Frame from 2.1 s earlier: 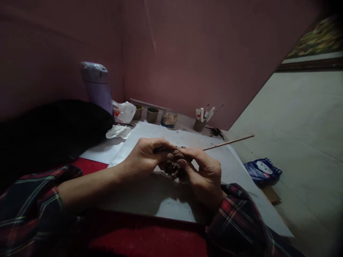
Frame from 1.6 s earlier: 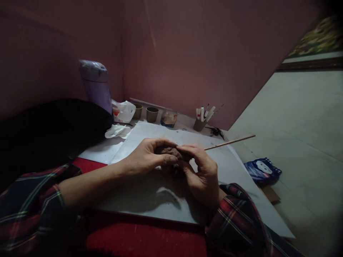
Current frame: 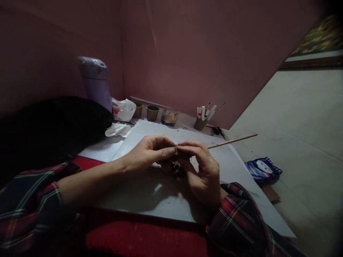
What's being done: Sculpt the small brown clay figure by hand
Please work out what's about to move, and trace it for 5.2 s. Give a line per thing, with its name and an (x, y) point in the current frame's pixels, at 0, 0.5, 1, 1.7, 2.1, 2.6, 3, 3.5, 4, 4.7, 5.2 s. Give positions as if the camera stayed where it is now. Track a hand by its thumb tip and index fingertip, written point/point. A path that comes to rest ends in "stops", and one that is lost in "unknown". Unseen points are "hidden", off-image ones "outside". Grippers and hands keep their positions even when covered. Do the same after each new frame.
left hand: (180, 149)/(178, 150) (181, 156)/(174, 151) (175, 158)/(169, 151) (178, 163)/(177, 152) (175, 158)/(175, 152) (171, 156)/(176, 154) (174, 159)/(176, 152) (172, 156)/(175, 152) stops

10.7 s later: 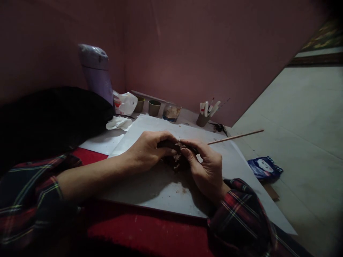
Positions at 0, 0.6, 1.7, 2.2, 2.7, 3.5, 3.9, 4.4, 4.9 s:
right hand: (184, 149)/(180, 143) (185, 148)/(181, 143) (187, 149)/(182, 141) (180, 154)/(180, 139) (167, 166)/(180, 137) (177, 158)/(180, 139) stops

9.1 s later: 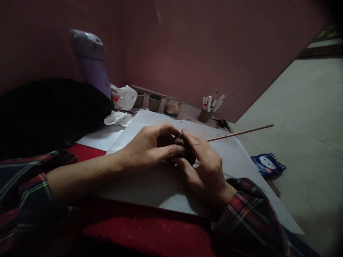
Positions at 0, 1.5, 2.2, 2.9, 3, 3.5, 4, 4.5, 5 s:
left hand: (185, 150)/(185, 140) (181, 151)/(180, 146) (186, 149)/(184, 145) (184, 145)/(181, 143) (185, 145)/(182, 134) (189, 150)/(187, 139) (186, 152)/(183, 136) (184, 150)/(181, 145) (187, 145)/(180, 141)
right hand: (178, 155)/(180, 129) (185, 153)/(178, 136) (177, 158)/(180, 135) (181, 152)/(178, 138) (183, 151)/(182, 135) (172, 160)/(182, 132) (181, 153)/(179, 135) (184, 154)/(178, 144) (185, 152)/(179, 139)

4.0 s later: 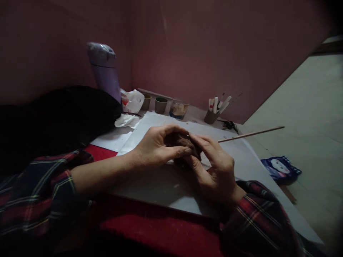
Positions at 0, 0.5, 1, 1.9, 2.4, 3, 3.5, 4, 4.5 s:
small brown clay figure: (184, 148) (183, 153) (184, 152) (182, 154) (185, 153) (184, 149) (183, 155) (182, 154) (185, 157)
left hand: (194, 153)/(191, 138) (192, 151)/(189, 146) (195, 146)/(188, 142) (192, 153)/(187, 151) (196, 149)/(191, 145) (193, 151)/(187, 138) (194, 151)/(190, 147) (190, 148)/(189, 147) (195, 145)/(191, 146)
right hand: (188, 154)/(187, 136) (191, 154)/(186, 145) (192, 153)/(187, 140) (192, 154)/(186, 147) (193, 152)/(189, 141) (188, 153)/(187, 140) (194, 153)/(187, 142) (192, 153)/(186, 142) (195, 154)/(189, 140)

